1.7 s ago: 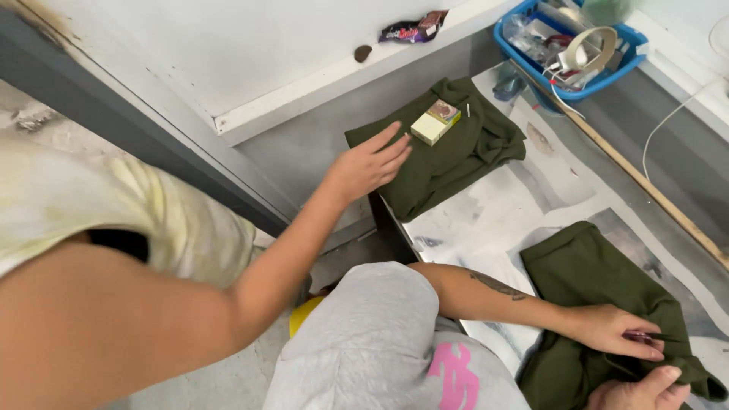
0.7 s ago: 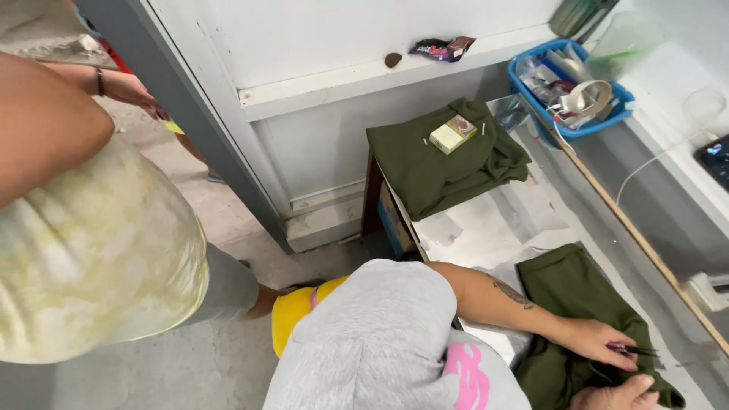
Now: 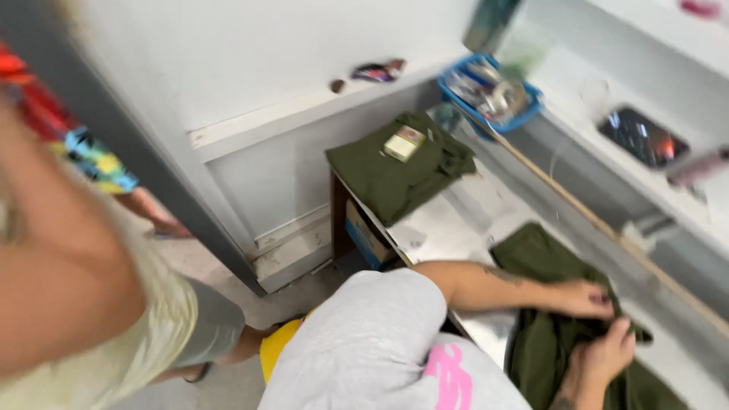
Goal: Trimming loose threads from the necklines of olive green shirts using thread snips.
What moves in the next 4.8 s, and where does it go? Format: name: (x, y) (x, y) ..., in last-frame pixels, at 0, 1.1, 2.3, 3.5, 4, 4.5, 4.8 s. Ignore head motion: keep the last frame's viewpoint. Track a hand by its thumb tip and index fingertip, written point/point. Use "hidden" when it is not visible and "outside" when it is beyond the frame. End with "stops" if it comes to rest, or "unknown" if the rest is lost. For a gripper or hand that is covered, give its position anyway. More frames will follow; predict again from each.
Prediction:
olive green shirt: (564, 325) (574, 370) (556, 365) (564, 369) (550, 370) (560, 383) (559, 381)
pink thread snips: (600, 300) (574, 294) (578, 302) (586, 305) (569, 292) (582, 304) (582, 304)
left hand: (621, 314)/(612, 310) (582, 313)/(582, 313) (579, 317)/(583, 318) (587, 321)/(581, 323) (569, 310)/(570, 309) (583, 320)/(578, 322) (584, 320)/(578, 322)
right hand: (627, 319)/(619, 311) (593, 326)/(586, 324) outside outside unknown

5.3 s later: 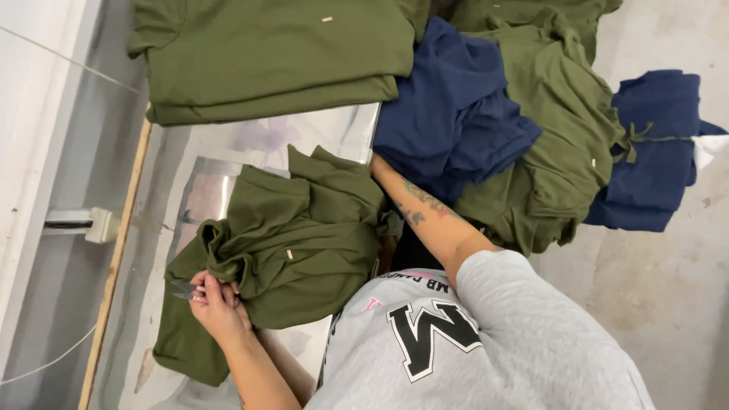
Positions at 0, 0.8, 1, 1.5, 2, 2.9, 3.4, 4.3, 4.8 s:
olive green shirt: (279, 251) (277, 242) (272, 251) (257, 255) (254, 256) stops
pink thread snips: (191, 292) (208, 274) (206, 269) (207, 281) (207, 280) (214, 266) (216, 264) (221, 270) (219, 275)
left hand: (208, 275)/(213, 277) (221, 261)/(219, 257) (219, 257)/(217, 253) (221, 266)/(215, 264) (216, 270)/(214, 269) (228, 252)/(217, 254) (230, 251)/(223, 253) (224, 258)/(219, 254) (225, 263)/(223, 264)
right hand: (366, 149)/(368, 148) (331, 150)/(330, 149) (244, 241)/(238, 225) (227, 248)/(227, 250) (230, 255)/(234, 255) (225, 244)/(226, 246) (221, 247)/(223, 248) (232, 238)/(238, 239) (228, 240)/(234, 241)

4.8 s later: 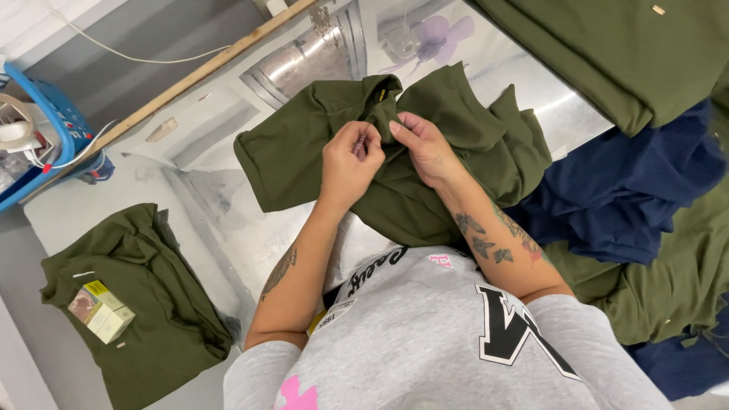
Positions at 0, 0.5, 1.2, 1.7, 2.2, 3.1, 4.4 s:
pink thread snips: (361, 146) (374, 137) (381, 139) (381, 139) (383, 138) (384, 136) (365, 151)
left hand: (374, 141)/(375, 141) (382, 145)/(378, 125) (384, 149)/(381, 130) stops

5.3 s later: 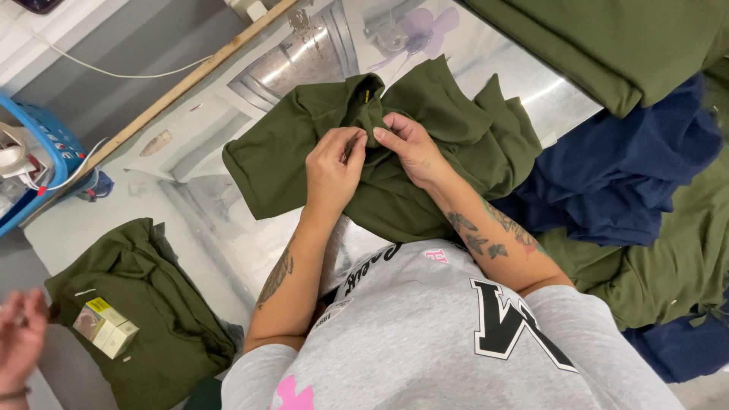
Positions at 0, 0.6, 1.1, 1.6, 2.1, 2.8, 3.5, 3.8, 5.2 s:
olive green shirt: (385, 151) (402, 147) (363, 139) (382, 134) (387, 137) (363, 138) (386, 140) (375, 145) (367, 113)
pink thread snips: (347, 148) (365, 145) (295, 156) (323, 143) (328, 147) (300, 161) (221, 181) (219, 215) (219, 215)
left hand: (360, 137)/(363, 135) (376, 145)/(370, 132) (334, 131)/(328, 135) (347, 124)/(348, 117) (353, 132)/(351, 125) (325, 131)/(319, 118) (266, 167)/(230, 148) (220, 202)/(176, 198) (324, 308)/(329, 304)
right hand: (373, 129)/(378, 132) (381, 129)/(386, 129) (349, 106)/(353, 108) (360, 117)/(368, 118) (360, 124)/(368, 126) (352, 123)/(364, 125) (355, 123)/(366, 129) (349, 121)/(365, 126) (358, 91)/(362, 78)

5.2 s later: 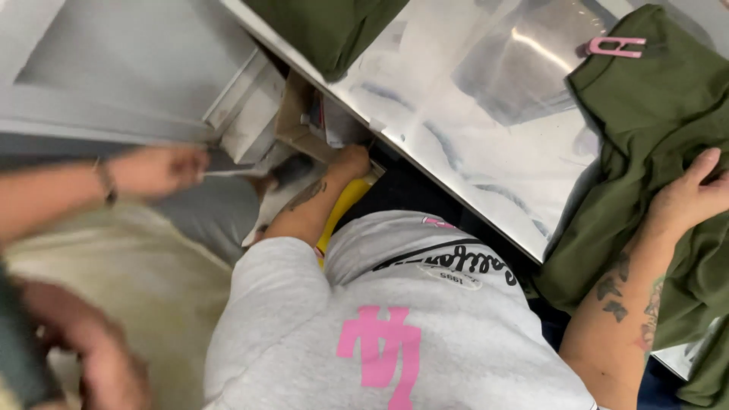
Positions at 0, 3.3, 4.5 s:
olive green shirt: (666, 159) (656, 156) (668, 192)
left hand: (362, 160)/(362, 162) (356, 117)/(347, 115) (434, 165)/(435, 159)
right hand: (716, 148)/(718, 145) (706, 137)/outside (707, 149)/(695, 181)

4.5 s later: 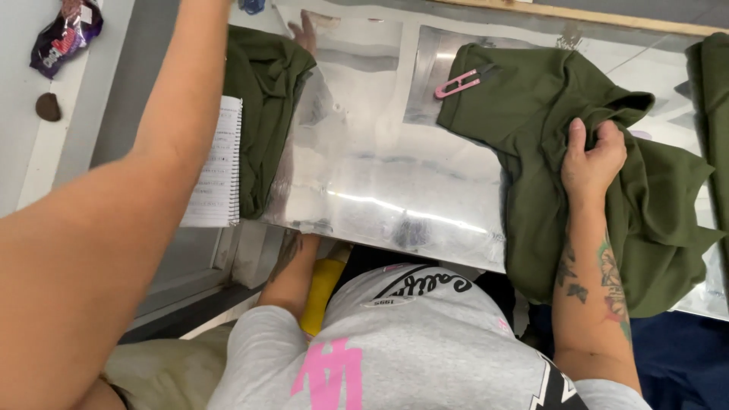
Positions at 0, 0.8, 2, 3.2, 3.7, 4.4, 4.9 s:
olive green shirt: (581, 165) (579, 167) (559, 160) (558, 175) (542, 182) (550, 180) (541, 172)
pink thread snips: (464, 82) (464, 82) (464, 82) (421, 47) (504, 142) (501, 137) outside
left hand: (373, 238)/(377, 230) (463, 223)/(478, 205) (495, 104)/(501, 97) (429, 57)/(434, 58) (518, 142)/(524, 137) (513, 137)/(520, 137) outside
right hand: (582, 119)/(596, 145) (579, 122)/(590, 146) (558, 101)/(577, 106) (567, 110)/(561, 105) (530, 139)/(529, 138) (523, 141)/(525, 142) (527, 140)/(532, 142)

